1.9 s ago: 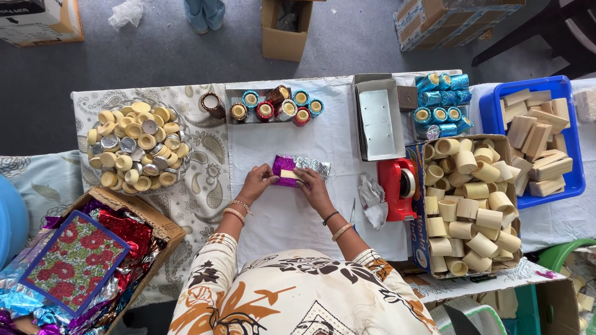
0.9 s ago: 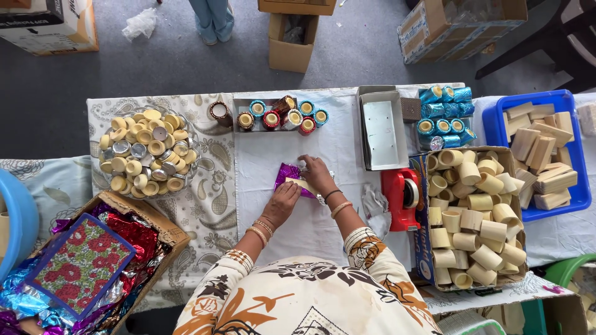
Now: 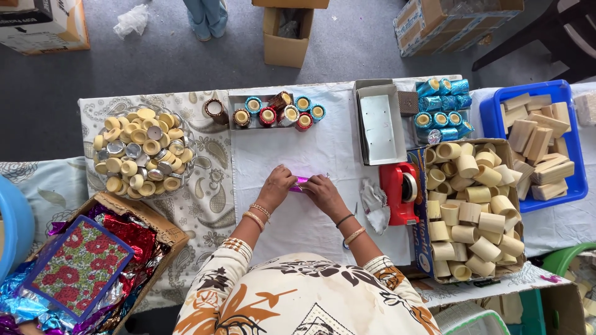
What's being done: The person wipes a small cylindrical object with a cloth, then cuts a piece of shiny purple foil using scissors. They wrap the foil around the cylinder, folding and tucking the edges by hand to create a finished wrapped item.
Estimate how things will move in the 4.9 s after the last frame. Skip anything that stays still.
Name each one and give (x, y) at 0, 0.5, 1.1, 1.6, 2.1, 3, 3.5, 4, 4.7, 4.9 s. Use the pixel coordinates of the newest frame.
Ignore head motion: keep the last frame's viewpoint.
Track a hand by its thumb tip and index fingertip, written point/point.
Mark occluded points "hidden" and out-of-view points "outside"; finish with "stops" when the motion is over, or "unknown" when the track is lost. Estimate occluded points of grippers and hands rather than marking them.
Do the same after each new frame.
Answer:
left hand: (291, 182)/(294, 180) (290, 181)/(291, 183) (292, 180)/(295, 179) (290, 181)/(294, 181) (290, 180)/(293, 180) (274, 177)/(281, 168) (277, 181)/(278, 179) (287, 191)/(282, 181) (287, 185)/(289, 177) (288, 184)/(286, 182)
right hand: (304, 192)/(302, 185) (312, 187)/(317, 185) (317, 183)/(315, 178) (324, 185)/(324, 183) (328, 184)/(326, 179) (299, 190)/(295, 181) (300, 188)/(296, 181) (301, 189)/(297, 182) (301, 186)/(302, 183) (302, 186)/(302, 183)

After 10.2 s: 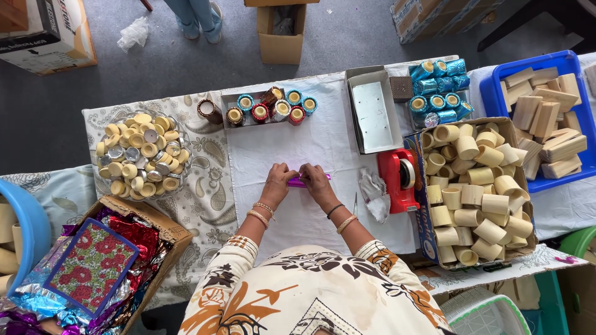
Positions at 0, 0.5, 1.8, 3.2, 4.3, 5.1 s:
left hand: (287, 179)/(297, 174) (287, 178)/(298, 175) (289, 179)/(300, 175) (287, 179)/(294, 169) (287, 179)/(294, 169) (302, 184)/(307, 176)
right hand: (302, 179)/(301, 171) (320, 172)/(324, 167) (413, 206)/(415, 207) (300, 178)/(300, 179) (300, 182)/(298, 173) (314, 185)/(321, 169)

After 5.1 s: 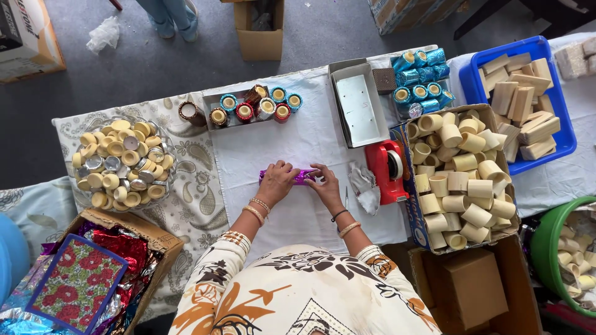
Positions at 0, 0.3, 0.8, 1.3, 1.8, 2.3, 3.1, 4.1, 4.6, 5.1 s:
shiny purple foil wrapper: (296, 176) (296, 177) (295, 178) (295, 178) (291, 180) (289, 179) (285, 180) (286, 167) stops
left hand: (293, 181)/(297, 172) (291, 179)/(301, 173) (290, 179)/(299, 174) (293, 178)/(296, 175) (292, 179)/(305, 172) (295, 181)/(304, 178) (286, 173)/(288, 164) (290, 178)/(286, 166) (286, 173)/(284, 168) (286, 170)/(278, 166)
right hand: (305, 180)/(311, 165) (305, 180)/(309, 165) (305, 180)/(304, 172) (305, 178)/(309, 177) (305, 179)/(307, 175) (321, 175)/(324, 170) (293, 171)/(297, 163) (291, 168)/(291, 158) (289, 167)/(296, 163) (290, 167)/(295, 163)

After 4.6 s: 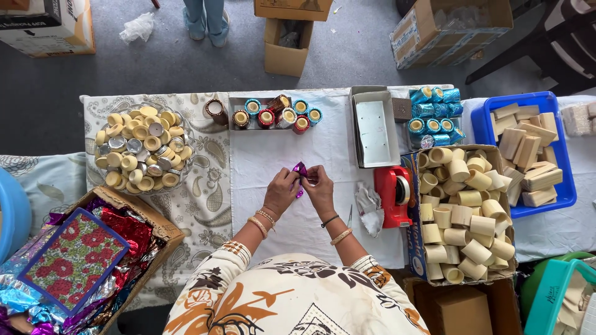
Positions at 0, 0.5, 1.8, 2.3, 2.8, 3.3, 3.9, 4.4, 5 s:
left hand: (298, 180)/(297, 175) (298, 178)/(291, 172) (299, 177)/(298, 169) (298, 177)/(296, 171) (298, 181)/(301, 174) (294, 184)/(301, 177) (294, 186)/(301, 178) (297, 190)/(301, 179) (290, 192)/(298, 177)
right hand: (302, 176)/(309, 172) (303, 175)/(309, 172) (311, 176)/(313, 164) (310, 174)/(310, 161) (312, 174)/(308, 160) (306, 170)/(299, 164) (305, 173)/(301, 168) (304, 189)/(301, 181) (309, 184)/(304, 178)

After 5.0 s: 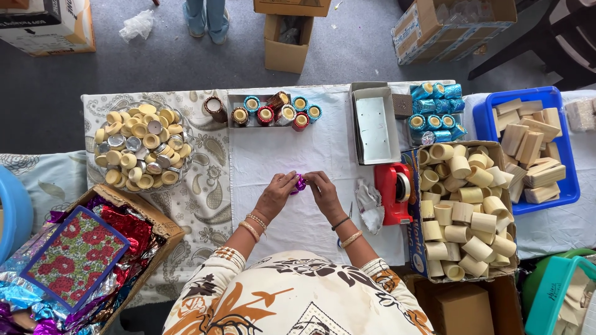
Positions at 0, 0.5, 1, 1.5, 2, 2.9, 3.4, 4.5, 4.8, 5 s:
left hand: (289, 190)/(298, 176) (295, 190)/(298, 177) (296, 191)/(297, 178) (290, 193)/(295, 182) (286, 193)/(295, 184) (287, 192)/(292, 180) (291, 191)/(293, 184) (281, 199)/(294, 185) (283, 195)/(297, 183) (281, 193)/(297, 183)
right hand: (308, 183)/(304, 176) (300, 186)/(300, 179) (300, 192)/(298, 185) (303, 198)/(299, 186) (308, 193)/(301, 179) (310, 192)/(298, 180) (306, 194)/(298, 181) (413, 216)/(415, 212) (412, 212)/(414, 211) (405, 213)/(409, 214)

